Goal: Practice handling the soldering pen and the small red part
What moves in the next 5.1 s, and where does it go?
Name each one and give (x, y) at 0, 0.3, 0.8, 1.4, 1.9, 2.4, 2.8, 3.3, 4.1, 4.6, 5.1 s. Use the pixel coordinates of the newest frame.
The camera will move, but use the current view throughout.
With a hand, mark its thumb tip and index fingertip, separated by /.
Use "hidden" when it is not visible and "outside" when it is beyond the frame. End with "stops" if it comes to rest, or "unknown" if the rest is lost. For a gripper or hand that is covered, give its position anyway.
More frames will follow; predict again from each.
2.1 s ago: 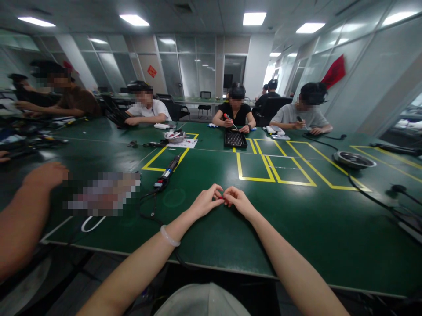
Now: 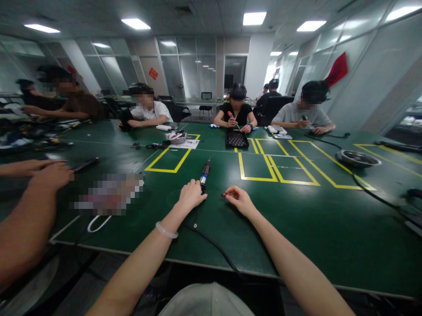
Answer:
black corded soldering pen: (204, 175) (223, 180) (226, 182) (225, 179) (189, 173) (171, 172) (171, 173) (176, 173) stops
small red part: (224, 195) (224, 196) (223, 197) hidden hidden hidden hidden (207, 184) (227, 196) (226, 198) (225, 195)
left hand: (206, 194)/(200, 187) (223, 201)/(217, 192) (225, 202)/(221, 192) (222, 198)/(218, 186) (187, 186)/(182, 179) (171, 184)/(166, 176) (170, 185)/(166, 182) (208, 187)/(209, 185) (228, 200)/(227, 192) (227, 200)/(224, 198) (184, 182)/(179, 172)

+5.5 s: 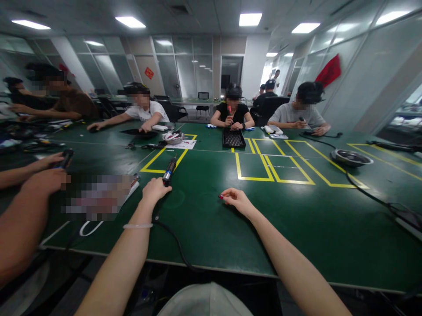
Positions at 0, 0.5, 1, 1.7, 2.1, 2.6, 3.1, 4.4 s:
black corded soldering pen: (169, 172) (199, 176) (221, 182) (222, 182) (219, 180) (179, 174) (167, 174) (166, 178)
left hand: (171, 187)/(164, 183) (201, 195)/(195, 187) (220, 202)/(215, 194) (221, 197)/(217, 189) (215, 196)/(210, 185) (176, 187)/(171, 179) (168, 189)/(161, 181) (225, 196)/(224, 192)

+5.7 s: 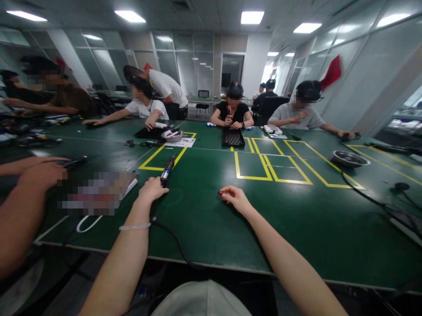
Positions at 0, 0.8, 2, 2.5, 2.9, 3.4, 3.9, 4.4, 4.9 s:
black corded soldering pen: (167, 173) (205, 176) (221, 179) (211, 179) (187, 173) (169, 172) (169, 172) (167, 176) (167, 176)
left hand: (169, 189)/(162, 183) (205, 195)/(201, 186) (219, 195)/(217, 188) (210, 196)/(206, 183) (186, 190)/(180, 180) (169, 185)/(165, 179) (168, 183)/(164, 184) (222, 191)/(226, 189) (224, 195)/(223, 192)

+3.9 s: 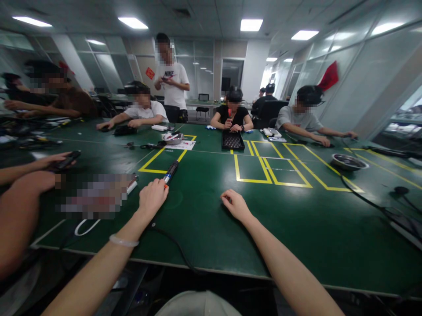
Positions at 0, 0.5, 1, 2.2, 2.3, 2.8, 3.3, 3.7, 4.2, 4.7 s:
black corded soldering pen: (169, 175) (167, 179) (167, 179) (169, 177) (169, 177) (197, 179) (220, 183) (221, 182) (219, 182) (183, 175)
left hand: (168, 186)/(164, 187) (221, 194)/(226, 192) (224, 198)/(223, 195) (169, 193)/(163, 183) (170, 194)/(164, 183) (197, 197)/(193, 188) (221, 203)/(217, 192) (223, 202)/(218, 192) (219, 198)/(214, 190) (182, 186)/(177, 180)

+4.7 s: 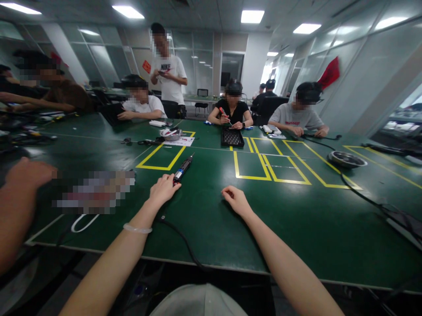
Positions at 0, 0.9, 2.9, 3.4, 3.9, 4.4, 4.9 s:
black corded soldering pen: (181, 171) (174, 165) (172, 170) (201, 176) (219, 181) (219, 180) (208, 177)
small red part: hidden (174, 176) (221, 191) (219, 192) (217, 197) (218, 195) hidden
left hand: (180, 183)/(175, 177) (176, 177)/(175, 176) (171, 187)/(168, 179) (202, 194)/(198, 184) (216, 202)/(216, 187) (219, 197)/(215, 188) (206, 195)/(202, 183)

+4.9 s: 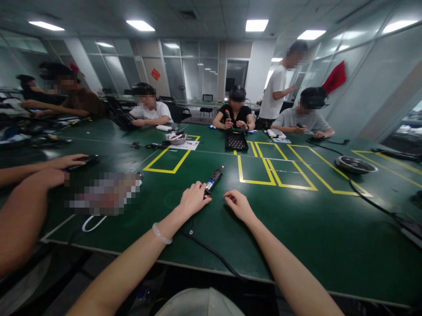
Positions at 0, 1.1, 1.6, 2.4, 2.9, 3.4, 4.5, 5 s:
black corded soldering pen: (213, 181) (173, 173) (171, 177) (171, 177) (171, 177) (174, 176) (224, 185) (224, 184)
small red part: hidden (170, 186) (192, 181) (225, 196) stops
left hand: (210, 198)/(207, 187) (172, 189)/(168, 185) (192, 184)/(193, 182) (224, 199)/(224, 197) (204, 186)/(205, 179) (174, 192)/(170, 183) (223, 205)/(221, 194) (223, 205)/(221, 192)

